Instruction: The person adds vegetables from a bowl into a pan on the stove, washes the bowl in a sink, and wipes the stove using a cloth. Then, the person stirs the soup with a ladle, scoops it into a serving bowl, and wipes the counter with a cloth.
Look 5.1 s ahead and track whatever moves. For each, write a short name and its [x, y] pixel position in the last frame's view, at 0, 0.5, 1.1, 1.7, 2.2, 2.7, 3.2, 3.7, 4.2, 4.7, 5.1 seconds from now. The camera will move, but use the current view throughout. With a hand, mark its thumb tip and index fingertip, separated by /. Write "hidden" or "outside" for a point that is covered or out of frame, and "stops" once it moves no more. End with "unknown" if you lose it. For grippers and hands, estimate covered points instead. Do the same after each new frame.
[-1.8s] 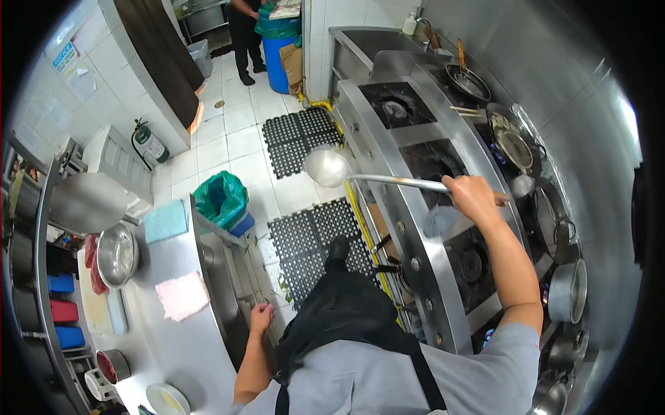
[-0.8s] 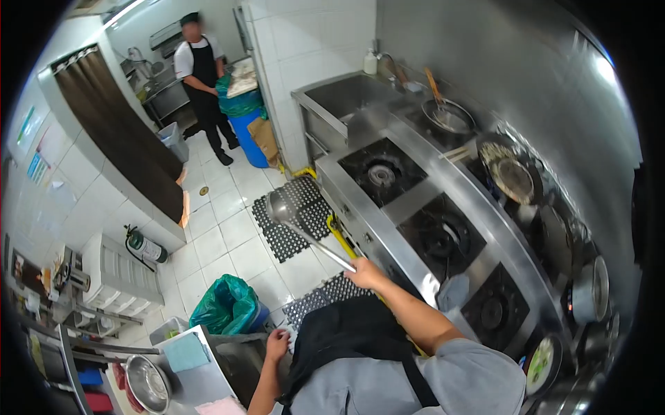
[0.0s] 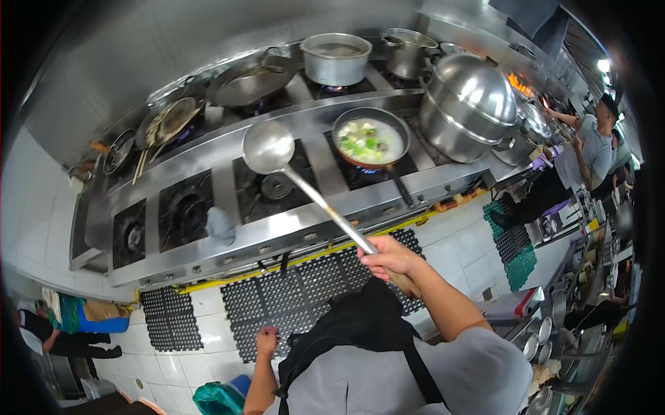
long steel ladle with wooden handle: [306, 189] [417, 132] [412, 138] [414, 128] [412, 124] [411, 150] [409, 141] [409, 139] [411, 141] [414, 130] [411, 118]
frying pan of vegetable soup: [370, 139] [370, 139] [371, 137] [375, 133] [376, 132] [378, 129] [380, 127] [387, 106] stops
left hand: [274, 325]/[276, 325] [391, 203]/[391, 208] [406, 181]/[405, 186] [407, 179]/[407, 186] [407, 180]/[406, 189] [407, 178]/[406, 187] [406, 179]/[406, 187] [306, 124]/[299, 121] [530, 81]/outside [546, 96]/[535, 22] [502, 60]/outside
right hand: [363, 258]/[361, 254] [450, 172]/[451, 167] [450, 161]/[448, 163] [451, 151]/[449, 153] [467, 150]/[465, 145] [465, 171]/[458, 161] [457, 169]/[452, 160] [449, 168]/[452, 167] [450, 167]/[454, 166] [456, 159]/[460, 160] [470, 147]/[475, 147]

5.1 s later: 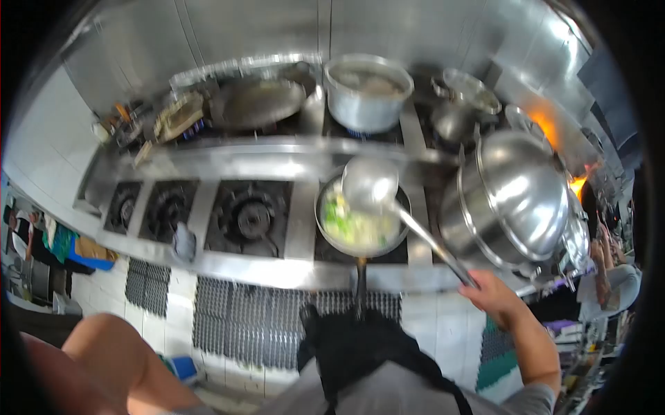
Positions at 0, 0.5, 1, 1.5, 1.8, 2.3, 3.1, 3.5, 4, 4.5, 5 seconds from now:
long steel ladle with wooden handle: [405, 218] [402, 240] [417, 294] [433, 301] [438, 308] [453, 313] [458, 272] [433, 220] [403, 207] [391, 226] [400, 224]
right hand: [463, 290]/[470, 290] [546, 333]/[554, 319] [578, 385]/[586, 366] [573, 396]/[582, 381] [572, 397]/[582, 382] [574, 392]/[582, 379] [552, 370]/[559, 364] [463, 304]/[465, 300] [432, 270]/[439, 261] [410, 279]/[415, 276] [434, 288]/[440, 279]

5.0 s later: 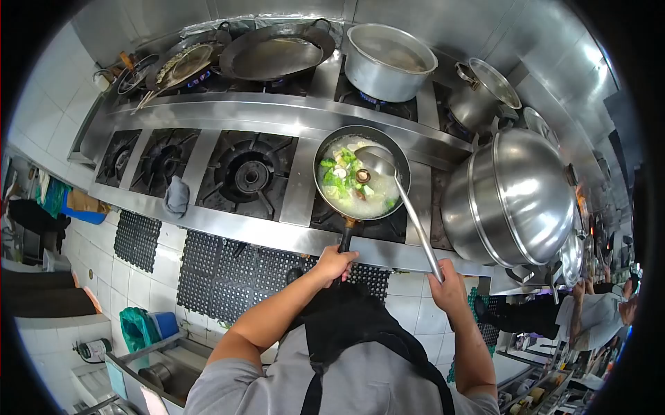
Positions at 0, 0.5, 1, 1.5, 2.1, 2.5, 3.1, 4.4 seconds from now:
long steel ladle with wooden handle: [405, 200] [367, 201] [393, 206] [379, 194] [381, 212] stops
left hand: [359, 250]/[350, 256] [368, 255]/[360, 259] [374, 255]/[367, 260] [375, 247]/[373, 261] [243, 304]/[240, 306] [274, 336]/[273, 337] [292, 363]/[287, 365] [275, 362]/[272, 363]
right hand: [432, 273]/[438, 264] [410, 258]/[413, 246] [425, 268]/[428, 259] [395, 257]/[401, 250] [426, 294]/[419, 292] [405, 341]/[407, 343] [395, 317]/[399, 323] [333, 350]/[334, 346]

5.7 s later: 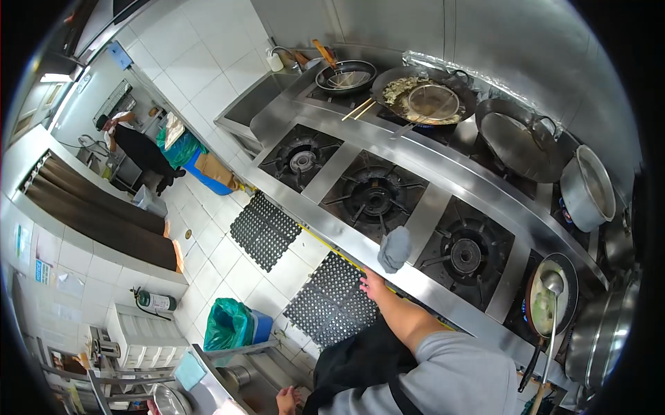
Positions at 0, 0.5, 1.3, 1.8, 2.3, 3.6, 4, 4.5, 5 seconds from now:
left hand: [293, 386]/[291, 386] [280, 363]/[278, 363] [244, 338]/[248, 344] [243, 344]/[243, 346] [243, 344]/[243, 343] [393, 317]/[385, 316] [343, 316]/[345, 314] [373, 308]/[367, 306] [431, 348]/[429, 345]
right hand: [360, 267]/[366, 266] [366, 267]/[370, 268] [369, 263]/[375, 265] [366, 265]/[373, 267] [366, 268]/[372, 272] outside outside outside outside

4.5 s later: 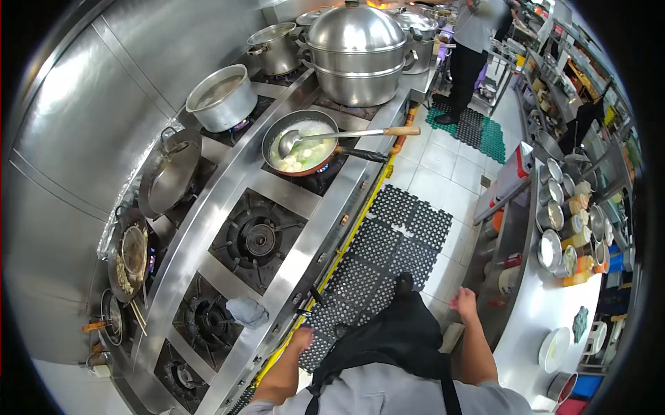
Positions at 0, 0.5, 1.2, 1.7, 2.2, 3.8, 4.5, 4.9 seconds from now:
steel saucepan: hidden hidden [547, 133] [528, 120] [438, 171] outside [115, 403] [117, 392]
left hand: [314, 326]/[314, 331] [356, 262]/[354, 263] [381, 200]/[378, 205] [410, 222]/[405, 231] [417, 282]/[415, 289] outside outside [150, 402]/[149, 400]
right hand: [460, 283]/[456, 291] [498, 230]/[493, 235] [533, 140]/[524, 150] [513, 142]/[513, 144] [452, 182]/[453, 182] outside outside outside/[139, 414]

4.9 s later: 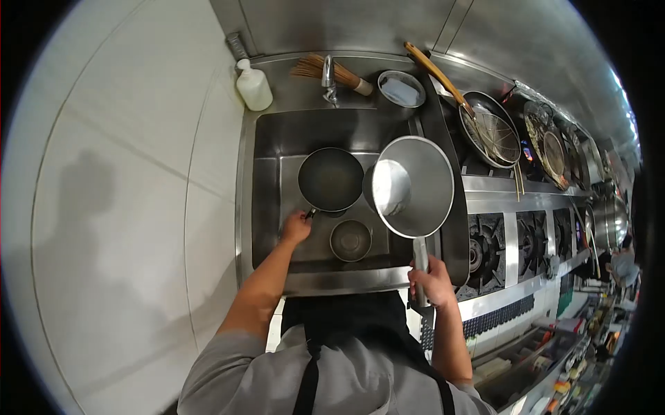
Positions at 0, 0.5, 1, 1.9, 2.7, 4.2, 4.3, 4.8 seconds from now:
steel saucepan: [412, 188] [375, 165] [371, 155] [368, 176] stops
small black pan: [330, 179] [332, 187] [316, 197] [310, 194] stops
chrome faucet: [328, 77] [328, 77] [328, 77] [328, 77] [358, 75] [362, 96] stops
left hand: [311, 218]/[303, 210] [316, 221]/[310, 225] [301, 232]/[296, 237] [318, 117]/[323, 129] [372, 69]/[361, 76] [384, 326]/[373, 326] [398, 332]/[387, 330] [447, 356]/[440, 348]
right hand: [411, 272]/[412, 265] [386, 222]/[390, 222] [377, 202]/[381, 204] [379, 215]/[386, 210] [416, 318]/[415, 314] outside outside [420, 412]/[419, 413]

